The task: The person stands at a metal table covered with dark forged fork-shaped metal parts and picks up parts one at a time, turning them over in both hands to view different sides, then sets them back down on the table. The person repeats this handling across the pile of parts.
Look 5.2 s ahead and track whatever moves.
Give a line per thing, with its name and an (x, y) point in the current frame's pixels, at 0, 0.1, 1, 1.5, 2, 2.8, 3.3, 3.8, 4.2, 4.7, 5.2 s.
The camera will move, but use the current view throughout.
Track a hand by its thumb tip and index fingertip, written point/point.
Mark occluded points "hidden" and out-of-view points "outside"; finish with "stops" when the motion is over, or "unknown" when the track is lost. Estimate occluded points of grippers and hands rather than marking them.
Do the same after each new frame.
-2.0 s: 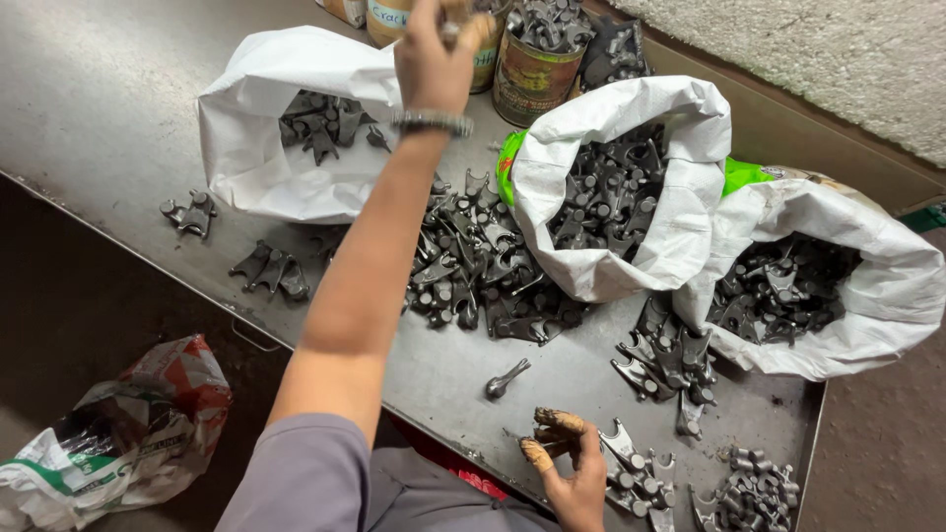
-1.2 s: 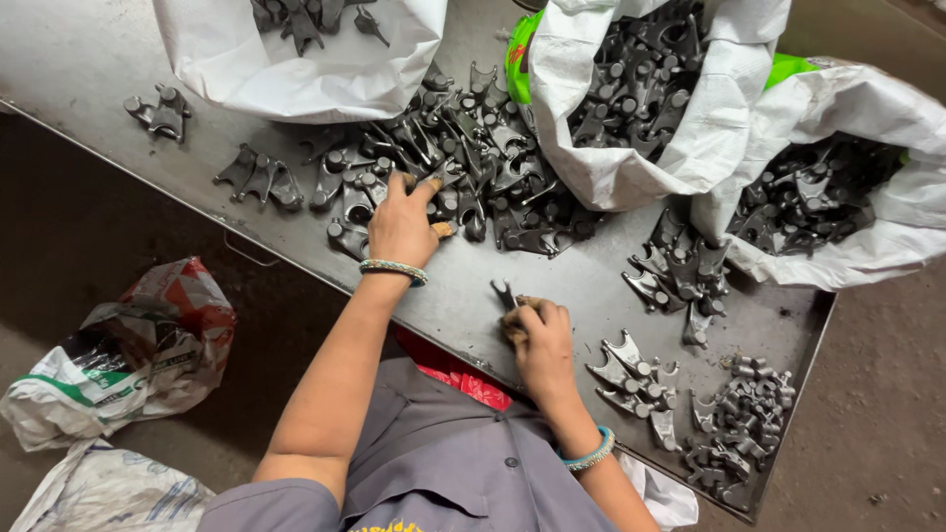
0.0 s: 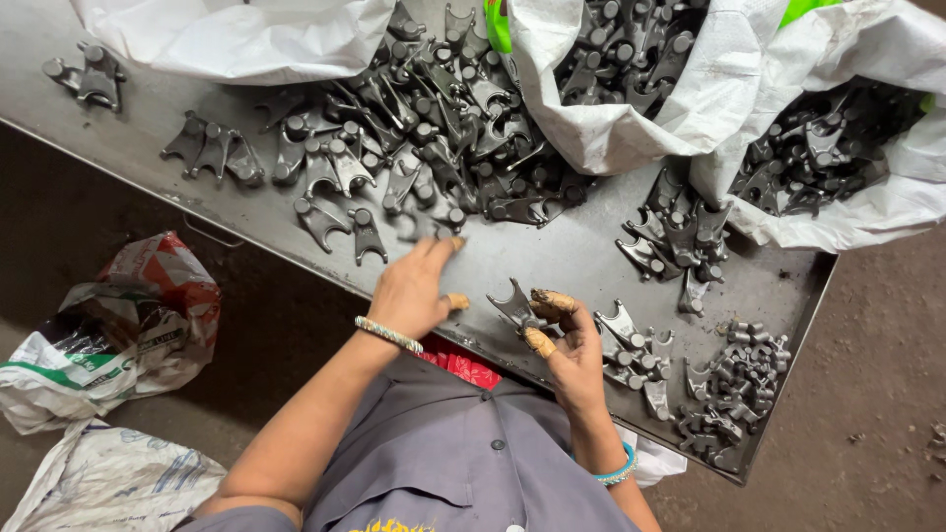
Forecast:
dark forged metal fork: (516, 310) (520, 310) (527, 299) (544, 295) (588, 282) hidden hidden hidden hidden hidden hidden
dark forged metal fork: (429, 228) (429, 246) (429, 246) (429, 246) (432, 246) (430, 250) (494, 294) (551, 289) (541, 301) (375, 122) hidden
dark forged metal fork: hidden hidden hidden hidden hidden hidden (448, 217) (499, 243) (502, 240) (502, 240) (518, 273)
dark forged metal fork: hidden hidden hidden hidden hidden hidden (411, 172) (460, 231) (463, 239) (463, 239) (466, 249)
left hand: (467, 299)/(461, 241) (478, 309)/(478, 261) (507, 298)/(509, 285) (488, 270)/(501, 255) (455, 267)/(442, 230) (408, 248)/(413, 207) (436, 250)/(430, 182) (473, 295)/(476, 247) (501, 282)/(500, 259) (366, 178)/(367, 170) (465, 259)/(463, 231)
right hand: (531, 338)/(543, 300) (538, 332)/(543, 299) (561, 314)/(539, 304) (564, 318)/(553, 297) (594, 297)/(608, 283) (472, 275)/(451, 240) (507, 306)/(522, 274) (571, 312)/(560, 295) (562, 317)/(549, 306) (504, 293)/(520, 257) (526, 291)/(537, 262)

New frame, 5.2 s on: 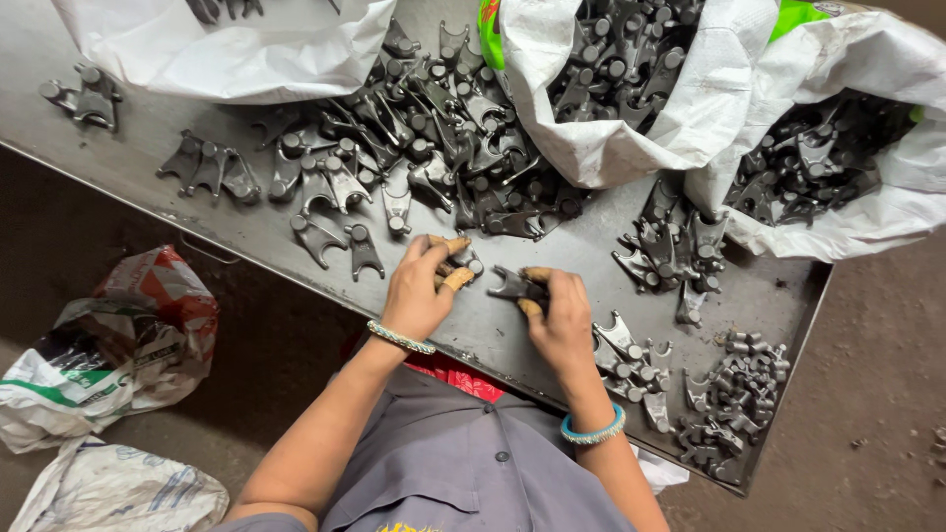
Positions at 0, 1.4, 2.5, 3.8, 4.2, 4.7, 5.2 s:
dark forged metal fork: (516, 285) (397, 220) hidden hidden hidden hidden hidden
dark forged metal fork: (463, 262) (496, 269) (511, 291) (519, 322) (332, 130) hidden hidden
dark forged metal fork: (364, 251) hidden (448, 274) hidden (500, 302) (517, 305) (534, 327)
dark forged metal fork: hidden hidden hidden (440, 270) (440, 270) (445, 267) (501, 294)
left hand: (462, 272)/(460, 244) (417, 220)/(410, 212) (454, 301)/(411, 237) (503, 296)/(504, 303) (355, 186)/(355, 184) (454, 286)/(445, 259) (507, 309)/(510, 305)
right hand: (524, 303)/(534, 273) (533, 317)/(526, 305) (520, 308)/(544, 281) (542, 325)/(531, 320) (502, 314)/(526, 291) (514, 325)/(529, 300) (559, 338)/(566, 301)

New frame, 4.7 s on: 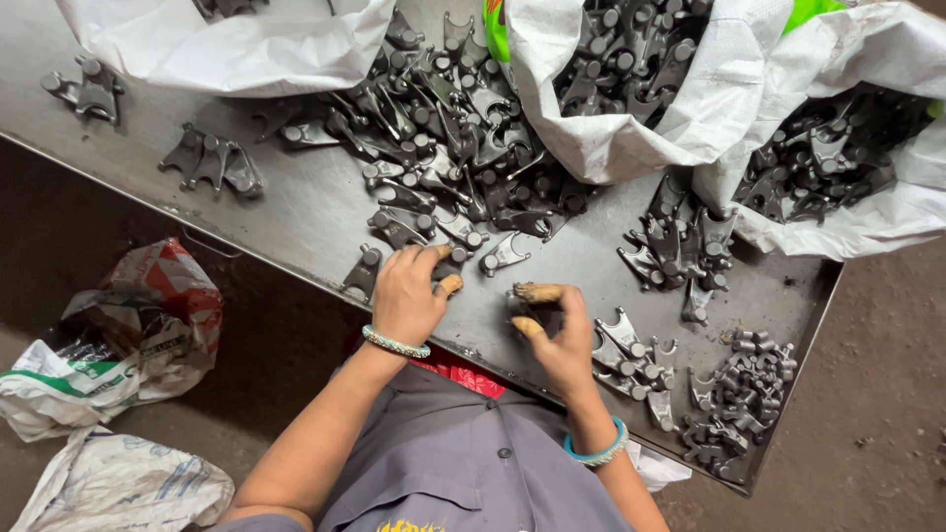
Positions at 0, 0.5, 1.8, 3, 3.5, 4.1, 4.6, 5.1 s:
dark forged metal fork: (362, 273) (362, 273) (362, 273) (362, 273) (362, 273) (364, 265) (454, 287) (467, 284)
dark forged metal fork: (520, 301) (537, 323) hidden hidden hidden hidden hidden hidden
dark forged metal fork: (448, 263) (504, 291) (504, 291) (507, 296) (518, 290) (518, 290) (516, 292) (517, 304)
shiny forged metal fork: (504, 256) (504, 256) (504, 256) (551, 309) (565, 307) (707, 231) hidden hidden
left hand: (458, 281)/(448, 254) (510, 305)/(514, 301) (436, 235)/(430, 231) (502, 312)/(507, 271) (494, 294)/(482, 261) (383, 286)/(356, 237) (462, 306)/(450, 268) (478, 292)/(461, 264)
right hand: (517, 322)/(533, 296) (563, 334)/(570, 298) (519, 315)/(534, 289) (543, 327)/(575, 312) (589, 308)/(571, 311) (695, 251)/(719, 242) (534, 298)/(518, 267) (534, 319)/(545, 290)

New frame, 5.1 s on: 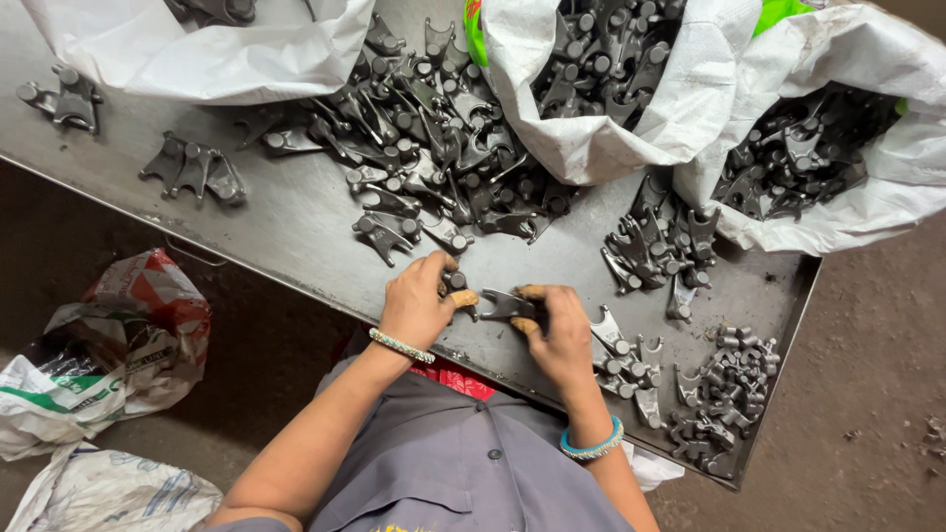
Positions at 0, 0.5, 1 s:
dark forged metal fork: (455, 287) (516, 285) (514, 279)
dark forged metal fork: (506, 306) (539, 301) (525, 316)
left hand: (467, 294)/(448, 267) (502, 292)/(509, 269) (508, 303)/(506, 297)
right hand: (522, 320)/(533, 291) (565, 314)/(555, 299) (553, 314)/(531, 311)

